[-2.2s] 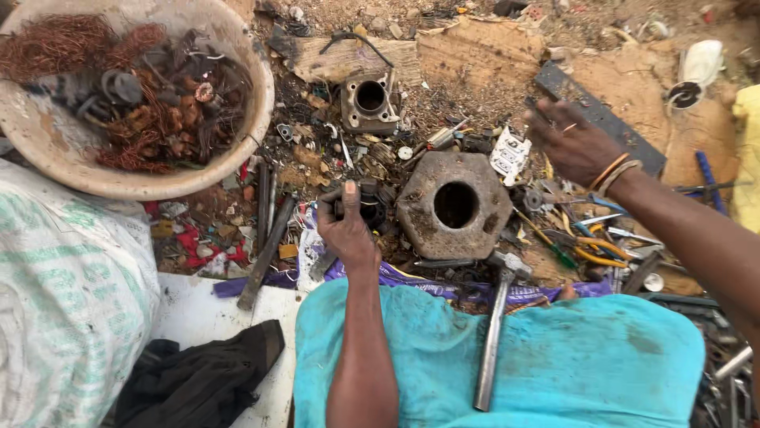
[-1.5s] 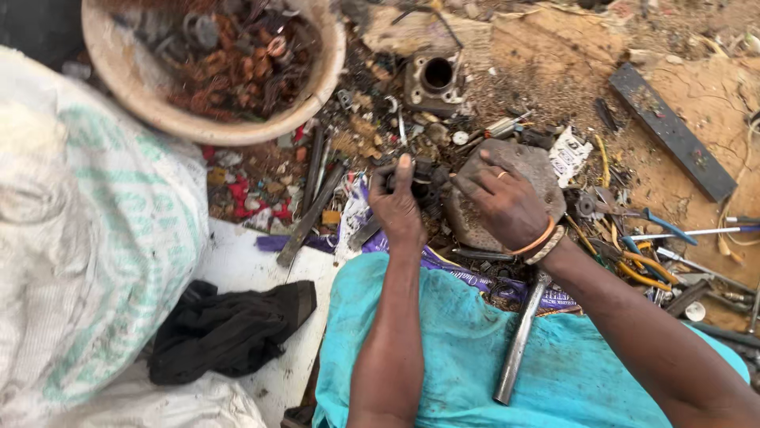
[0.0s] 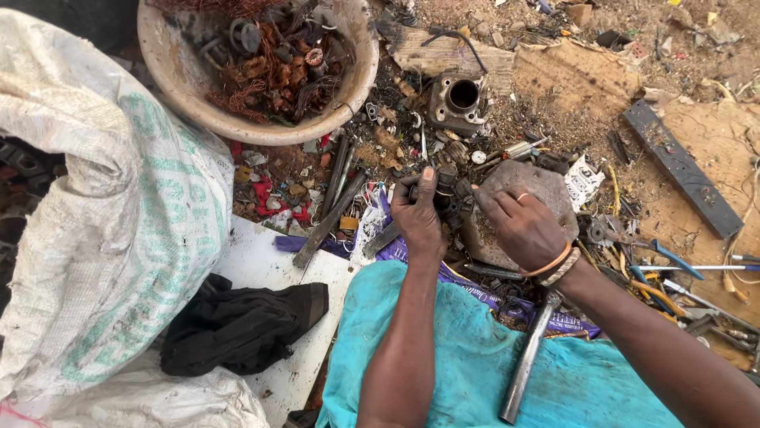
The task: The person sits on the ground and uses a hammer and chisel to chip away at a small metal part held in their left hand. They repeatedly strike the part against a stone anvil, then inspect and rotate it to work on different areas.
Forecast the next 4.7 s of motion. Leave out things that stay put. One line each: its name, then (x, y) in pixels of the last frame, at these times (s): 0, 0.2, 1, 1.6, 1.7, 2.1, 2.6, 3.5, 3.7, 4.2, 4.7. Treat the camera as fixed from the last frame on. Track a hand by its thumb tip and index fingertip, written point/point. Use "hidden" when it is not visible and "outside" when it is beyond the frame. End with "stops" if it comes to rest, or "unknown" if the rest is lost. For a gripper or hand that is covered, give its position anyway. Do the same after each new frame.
dark round wire-wound metal stator: (432, 196) (433, 196) (438, 202) (429, 199) (434, 197) (443, 209) (433, 204) (445, 212) (451, 217) (417, 210) (428, 232)
left hand: (427, 174)/(425, 180) (427, 177)/(423, 181) (437, 181)/(430, 181) (422, 180)/(414, 182) (426, 180)/(421, 184) (428, 184)/(428, 190) (424, 176)/(420, 180) (459, 192)/(452, 194) (474, 195)/(460, 204) (409, 167)/(409, 170) (436, 200)/(441, 172)
right hand: (505, 211)/(483, 182) (501, 224)/(476, 204) (523, 279)/(492, 258) (567, 222)/(554, 210) (591, 173)/(570, 159) (517, 218)/(492, 181) (507, 236)/(478, 217) (612, 204)/(591, 194) (605, 204)/(572, 179) (618, 356)/(594, 291) (526, 401)/(518, 310)

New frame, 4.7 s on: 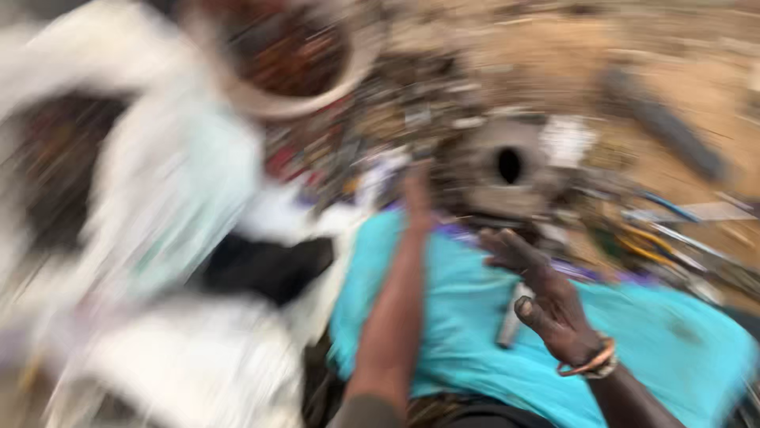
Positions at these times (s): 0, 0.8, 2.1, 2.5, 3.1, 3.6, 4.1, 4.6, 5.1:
dark round wire-wound metal stator: (427, 190) (466, 181) (422, 180) (411, 188) (434, 185) (441, 185) (450, 181) (440, 182) (425, 179)
black cloth: (261, 269) (299, 304) (275, 276) stops
left hand: (432, 160)/(436, 136) (469, 151)/(468, 163) (410, 151)/(420, 151) (395, 155)/(409, 149) (434, 155)/(435, 160) (455, 159)/(447, 160) (463, 158)/(449, 161) (451, 157)/(443, 162) (433, 153)/(432, 154)
right hand: (504, 294)/(498, 225) (267, 283)/(271, 277) (709, 353)/(729, 338) (667, 305)/(682, 282) (485, 254)/(483, 219) (472, 195)/(474, 164) (489, 191)/(480, 182) (525, 201)/(499, 189) (560, 211)/(544, 195)

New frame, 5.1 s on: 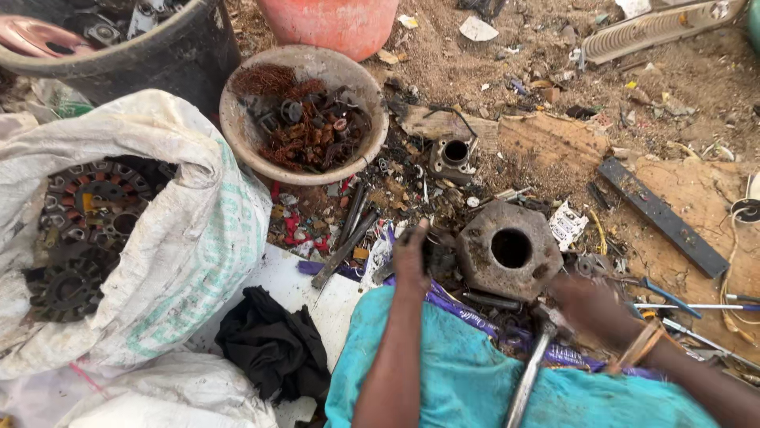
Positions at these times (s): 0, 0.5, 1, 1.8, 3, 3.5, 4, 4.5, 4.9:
dark round wire-wound metal stator: (429, 253) (434, 254) (441, 246) (439, 248) (432, 248) (450, 247) (441, 245) (433, 243) (441, 245)
left hand: (438, 229)/(437, 229) (439, 231)/(440, 227) (450, 227)/(442, 225) (445, 226)/(440, 226) (439, 225)/(437, 226) (465, 232)/(455, 231) (454, 227)/(444, 227) (441, 222)/(437, 222) (450, 227)/(445, 225)
right hand: (563, 296)/(546, 279) (557, 246)/(544, 217) (510, 269)/(496, 257) (551, 242)/(541, 217) (547, 257)/(532, 237) (521, 268)/(508, 235) (523, 281)/(502, 275) (559, 247)/(543, 236) (502, 263)/(485, 245)

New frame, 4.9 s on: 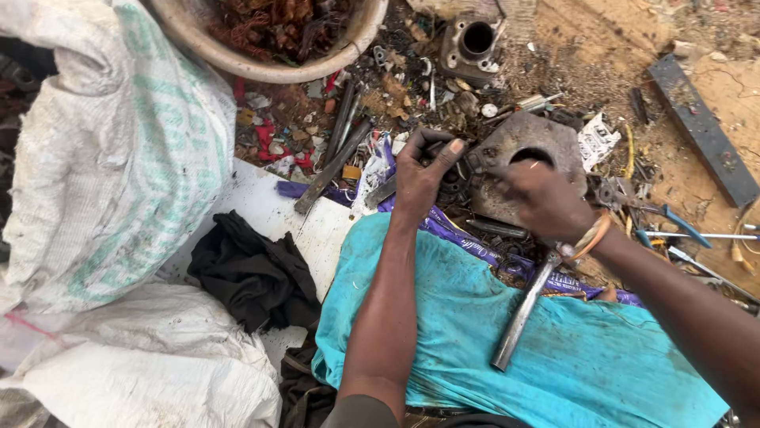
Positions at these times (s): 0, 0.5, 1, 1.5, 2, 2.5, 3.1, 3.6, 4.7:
left hand: (459, 144)/(452, 141) (454, 139)/(446, 138) (449, 142)/(443, 137) (458, 142)/(449, 139) (460, 147)/(452, 143) (456, 143)/(451, 141) (471, 155)/(461, 149) (452, 142)/(441, 140) (432, 138)/(431, 133)
right hand: (514, 189)/(496, 166) (537, 204)/(507, 192) (577, 162)/(566, 153) (526, 192)/(515, 186) (564, 176)/(538, 165) (556, 173)/(543, 160) (526, 202)/(509, 192) (543, 213)/(522, 195) (512, 199)/(485, 185)

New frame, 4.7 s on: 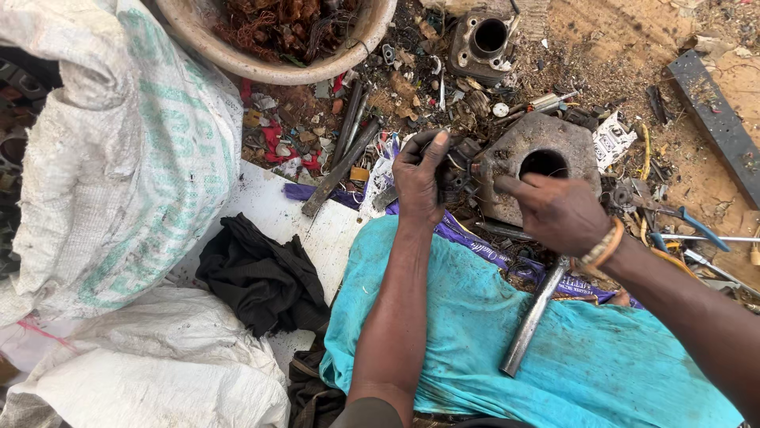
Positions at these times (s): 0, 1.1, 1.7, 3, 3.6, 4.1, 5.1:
dark round wire-wound metal stator: (445, 166) (414, 158) (443, 174) (451, 186) (452, 185) (452, 185) (425, 175)
black cloth: (261, 277) (261, 277) (261, 277) (255, 310) (238, 296) (272, 301) (277, 248)
left hand: (442, 139)/(440, 134) (430, 133)/(427, 132) (455, 138)/(448, 141) (457, 145)/(452, 147) (458, 147)/(450, 147) (458, 147)/(453, 153) (434, 136)/(428, 136)
right hand: (523, 202)/(495, 187) (577, 208)/(553, 204) (330, 308)/(295, 288) (263, 334)/(253, 318) (267, 358)/(229, 345) (252, 350)/(256, 336) (607, 344)/(590, 319)

